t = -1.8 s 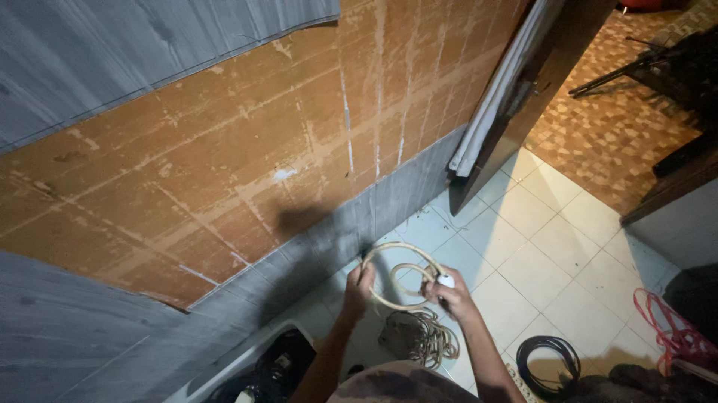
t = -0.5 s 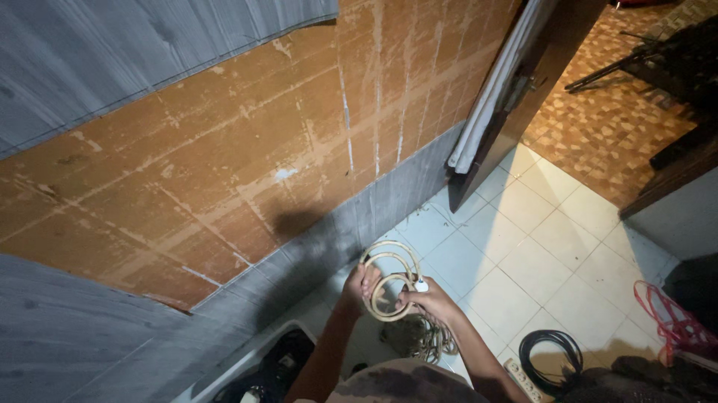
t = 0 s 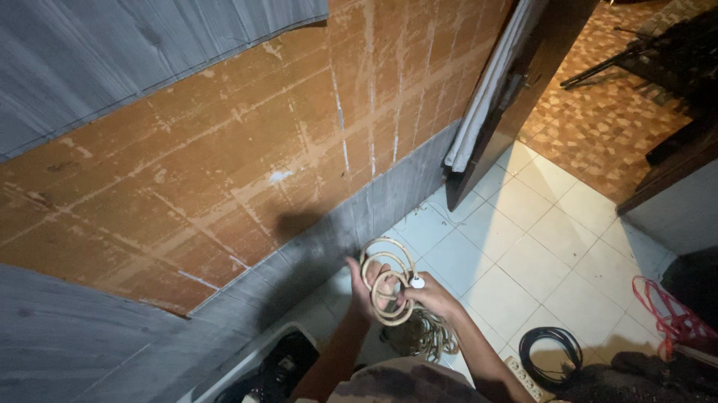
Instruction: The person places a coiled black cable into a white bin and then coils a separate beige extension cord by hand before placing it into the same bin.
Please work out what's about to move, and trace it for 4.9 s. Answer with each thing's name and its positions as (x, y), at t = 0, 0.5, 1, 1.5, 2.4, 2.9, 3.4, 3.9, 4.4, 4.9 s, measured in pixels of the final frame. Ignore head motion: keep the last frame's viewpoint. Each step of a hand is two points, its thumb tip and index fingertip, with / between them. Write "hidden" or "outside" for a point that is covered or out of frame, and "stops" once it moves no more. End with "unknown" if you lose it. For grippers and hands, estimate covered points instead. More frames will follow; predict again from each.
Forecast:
beige extension cord: (389, 282) (387, 283) (391, 280) (426, 271) (401, 316) (401, 289) (433, 246) (422, 314) (424, 331) (416, 289)
left hand: (347, 258)/(367, 281) (349, 259)/(367, 280) (409, 293)/(421, 291) (408, 309)/(392, 318) (414, 277)/(408, 277) (393, 291)/(401, 284) (419, 299)/(412, 307) (439, 283)/(425, 279) (427, 277)/(425, 278) (392, 302)/(404, 302)
right hand: (403, 296)/(399, 290) (402, 297)/(404, 282) (407, 278)/(404, 276) (437, 273)/(446, 271) (413, 310)/(404, 306) (419, 289)/(414, 283) (434, 254)/(446, 253) (433, 294)/(429, 295) (432, 312)/(420, 310) (440, 281)/(439, 271)

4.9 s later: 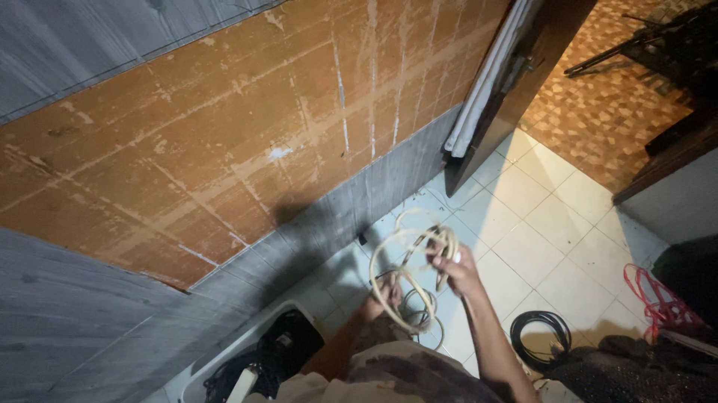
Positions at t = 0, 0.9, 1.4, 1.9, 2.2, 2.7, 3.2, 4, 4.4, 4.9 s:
beige extension cord: (413, 269) (408, 255) (410, 278) (404, 276) (399, 280) (418, 265) (426, 230) (435, 237) (422, 276) (414, 282)
left hand: (388, 282)/(400, 282) (414, 286)/(406, 290) (426, 281)/(414, 269) (428, 285)/(423, 254) (435, 272)/(429, 260) (393, 272)/(400, 266) (422, 298)/(420, 297) (419, 281)/(407, 276) (420, 263)/(412, 256) (420, 258)/(411, 236)
right hand: (437, 261)/(436, 251) (413, 262)/(415, 255) (430, 298)/(411, 269) (407, 289)/(412, 285) (415, 284)/(413, 283) (448, 269)/(434, 269) (444, 245)/(440, 241) (437, 249)/(441, 244) (437, 271)/(432, 274) (428, 287)/(427, 280)

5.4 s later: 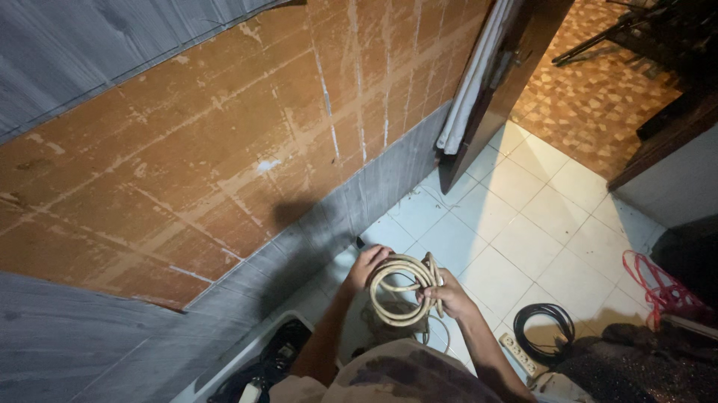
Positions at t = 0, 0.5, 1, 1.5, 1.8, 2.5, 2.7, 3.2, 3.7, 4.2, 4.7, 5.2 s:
beige extension cord: (404, 289) (401, 286) (412, 266) (400, 279) (401, 277) (410, 286) (412, 284) (414, 258) (421, 256) (410, 295) (419, 299) (412, 286)
left hand: (389, 251)/(396, 256) (369, 270)/(393, 261) (341, 264)/(398, 253) (384, 275)/(392, 274) (385, 272)/(390, 272) (401, 288)/(406, 291) (381, 276)/(396, 268) (415, 283)/(422, 278) (424, 299)/(423, 283) (424, 277)/(418, 269) (437, 276)/(436, 250) (410, 276)/(419, 275)
right hand: (424, 291)/(420, 283) (426, 288)/(416, 280) (433, 273)/(426, 268) (417, 291)/(412, 286) (419, 288)/(411, 277) (421, 294)/(417, 282) (426, 291)/(413, 269) (428, 263)/(424, 248) (429, 270)/(440, 252) (426, 292)/(415, 286) (437, 292)/(419, 278) (435, 285)/(412, 274)

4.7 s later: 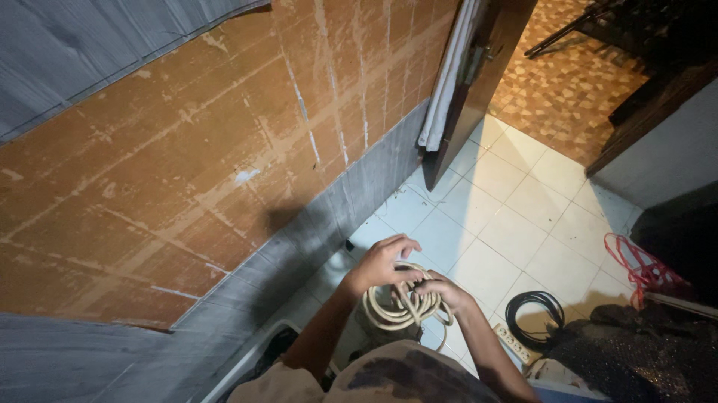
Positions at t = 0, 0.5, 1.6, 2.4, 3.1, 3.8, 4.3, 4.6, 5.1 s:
beige extension cord: (404, 299) (397, 287) (405, 257) (395, 271) (412, 219) (396, 292) (397, 229) (397, 243) (393, 296)
left hand: (419, 275)/(417, 249) (394, 277)/(403, 275) (413, 295)/(403, 284) (386, 248)/(391, 254) (392, 291)/(389, 292) (381, 232)/(382, 242) (372, 286)/(375, 307) (384, 288)/(377, 290) (372, 240)/(368, 246)
right hand: (422, 291)/(404, 279) (419, 285)/(396, 275) (418, 268)/(417, 262) (418, 264)/(402, 250) (417, 234)/(422, 233) (416, 284)/(391, 267) (406, 242)/(406, 236) (406, 253)/(410, 244) (412, 289)/(392, 274)

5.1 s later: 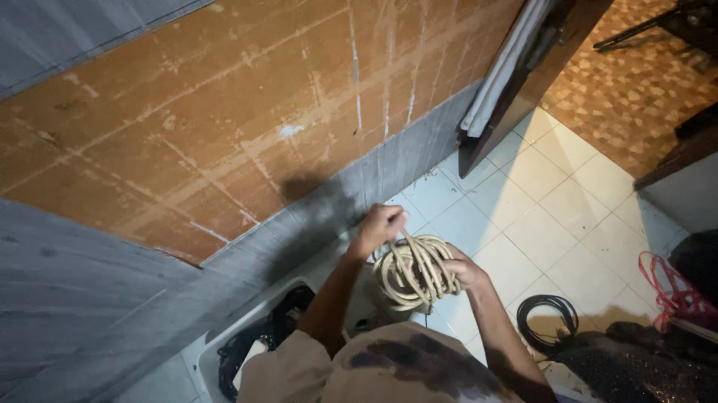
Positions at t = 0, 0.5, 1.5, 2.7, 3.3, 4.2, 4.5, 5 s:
beige extension cord: (416, 272) (426, 203) (438, 297) (394, 304) (356, 330) (350, 348) (367, 359) (351, 277)
left hand: (404, 213)/(399, 219) (409, 259)/(408, 264) (416, 262)/(402, 258) (320, 337)/(328, 347) (332, 326)/(336, 317) (343, 329)/(350, 326) (340, 325)/(346, 324) (357, 354)/(358, 355)
right hand: (437, 268)/(418, 250) (439, 217)/(437, 208) (459, 290)/(447, 289) (426, 308)/(389, 284) (372, 323)/(341, 306) (363, 339)/(346, 329) (382, 359)/(350, 341) (374, 276)/(371, 278)

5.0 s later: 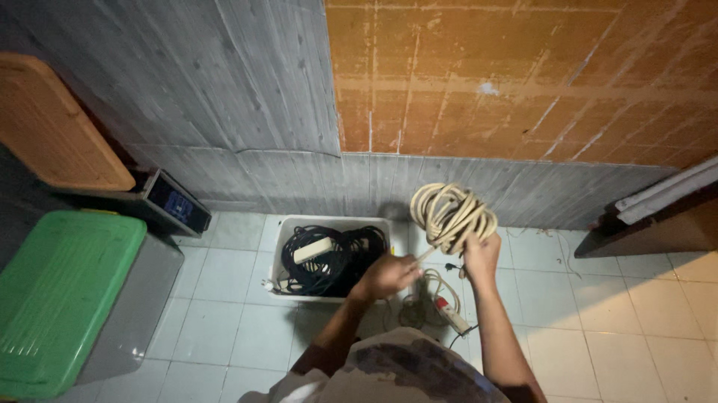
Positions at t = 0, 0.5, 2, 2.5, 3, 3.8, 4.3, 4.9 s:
beige extension cord: (452, 218) (433, 245) (423, 285) (436, 334) (419, 261) (417, 345) (416, 294) (400, 278)
left hand: (418, 271)/(414, 276) (412, 277)/(401, 274) (416, 297)/(407, 304) (421, 274)/(420, 277) (414, 314)/(413, 308) (400, 306)/(382, 305) (376, 289)/(383, 295) (408, 345)/(401, 341)
right hand: (469, 232)/(463, 233) (445, 250)/(445, 245) (441, 290)/(437, 287) (460, 322)/(432, 293) (446, 280)/(435, 283) (434, 334)/(419, 307) (448, 280)/(428, 276) (425, 275)/(415, 274)

